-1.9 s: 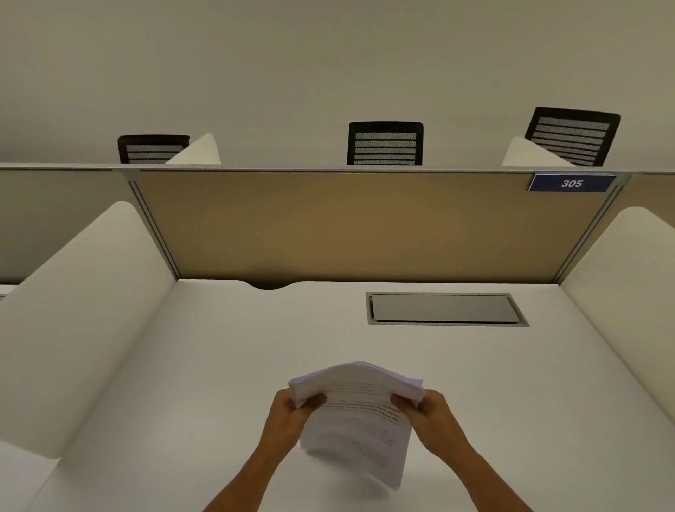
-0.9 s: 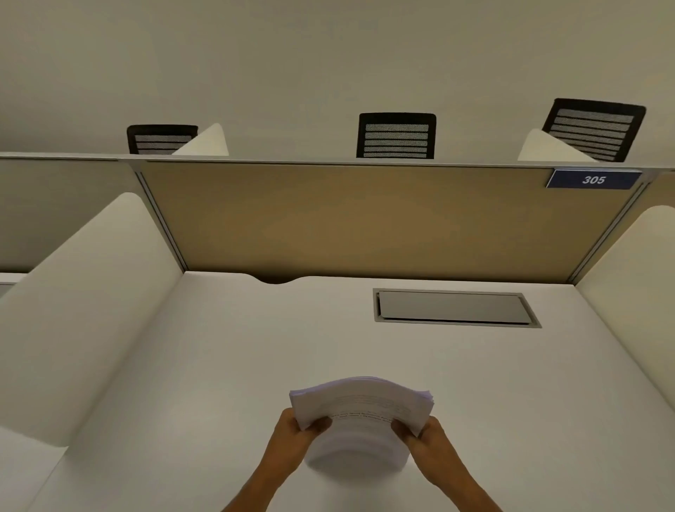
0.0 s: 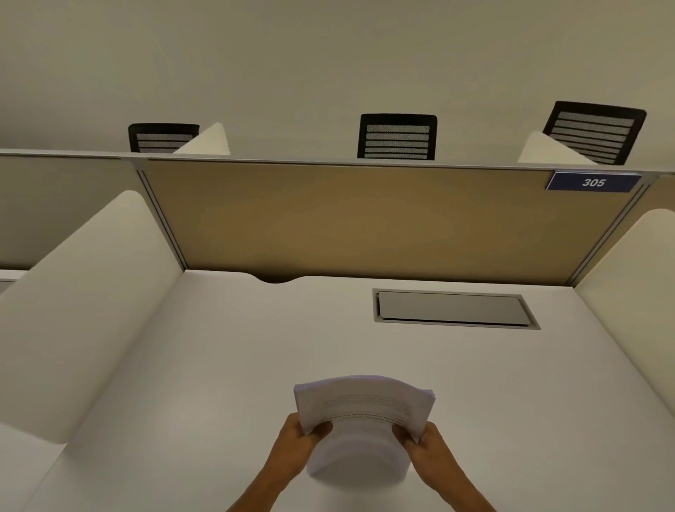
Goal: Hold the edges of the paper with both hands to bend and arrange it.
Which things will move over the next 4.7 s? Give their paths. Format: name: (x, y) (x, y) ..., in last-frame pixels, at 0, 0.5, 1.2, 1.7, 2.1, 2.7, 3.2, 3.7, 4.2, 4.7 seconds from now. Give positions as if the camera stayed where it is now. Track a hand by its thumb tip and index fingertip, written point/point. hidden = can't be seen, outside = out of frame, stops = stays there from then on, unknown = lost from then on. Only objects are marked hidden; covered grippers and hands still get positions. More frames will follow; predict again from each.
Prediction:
stack of printed white paper: (362, 421) (362, 421) (364, 426) (366, 425) (392, 423) (365, 413) (358, 431) (355, 446) (353, 432) (351, 403)
left hand: (329, 423)/(334, 409) (327, 424)/(332, 409) (329, 429)/(336, 420) (315, 388)/(289, 347) (354, 377)/(358, 374) (307, 385)/(313, 389) (296, 425)/(304, 417) (292, 437)/(300, 430) (296, 426)/(302, 418) (301, 413)/(303, 403)
right hand: (395, 425)/(385, 423) (396, 422)/(386, 417) (398, 427)/(386, 428) (398, 411)/(394, 426) (399, 389)/(400, 396) (440, 407)/(436, 393) (421, 430)/(413, 420) (417, 443)/(408, 436) (416, 427)/(406, 423) (408, 425)/(402, 409)

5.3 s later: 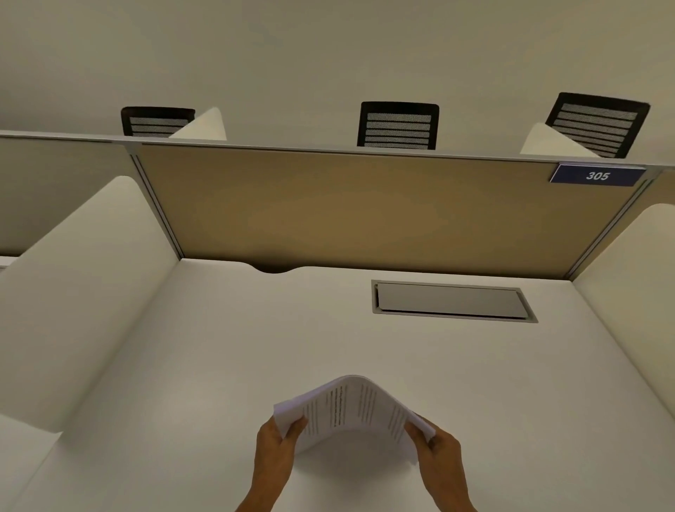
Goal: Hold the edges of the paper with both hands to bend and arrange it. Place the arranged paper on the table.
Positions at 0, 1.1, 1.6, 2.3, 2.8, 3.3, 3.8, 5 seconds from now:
stack of printed white paper: (353, 404) (355, 404) (353, 419) (347, 437) (337, 429) (333, 422) (338, 420) (320, 410)
left hand: (301, 420)/(300, 408) (301, 426)/(300, 414) (301, 423)/(301, 414) (287, 438)/(286, 432) (268, 442)/(268, 435) (260, 439)/(258, 427) (264, 444)/(264, 431) (292, 413)/(290, 391)
right hand: (409, 426)/(404, 413) (410, 426)/(408, 426) (408, 413)/(403, 405) (402, 415)/(395, 407) (393, 400)/(387, 391) (386, 390)/(381, 382) (386, 385)/(381, 375) (382, 313)/(361, 341)

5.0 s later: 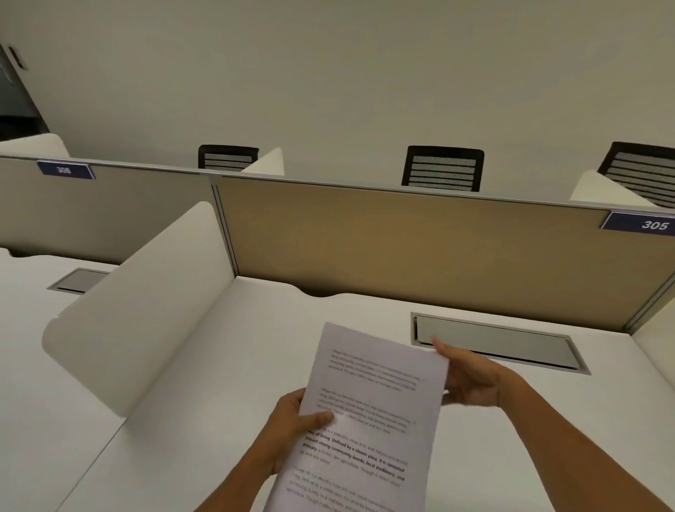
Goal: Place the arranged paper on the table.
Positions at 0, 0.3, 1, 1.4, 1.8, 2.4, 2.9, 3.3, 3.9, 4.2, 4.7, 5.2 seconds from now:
stack of printed white paper: (364, 422) (352, 417) (290, 379) (264, 357) (256, 341) (249, 323) stops
left hand: (338, 421)/(336, 402) (329, 414)/(324, 398) (255, 388)/(252, 379) (232, 361)/(231, 357) (227, 344)/(219, 333) (222, 332)/(223, 319) (224, 326)/(223, 322) (221, 326)/(223, 319) (220, 326)/(216, 313) stops
right hand: (427, 336)/(404, 363) (392, 404)/(381, 407) (323, 390)/(321, 376) (292, 364)/(289, 353) (278, 347)/(277, 340) (268, 329)/(266, 326) (270, 338)/(266, 336) (264, 335)/(261, 335) stops

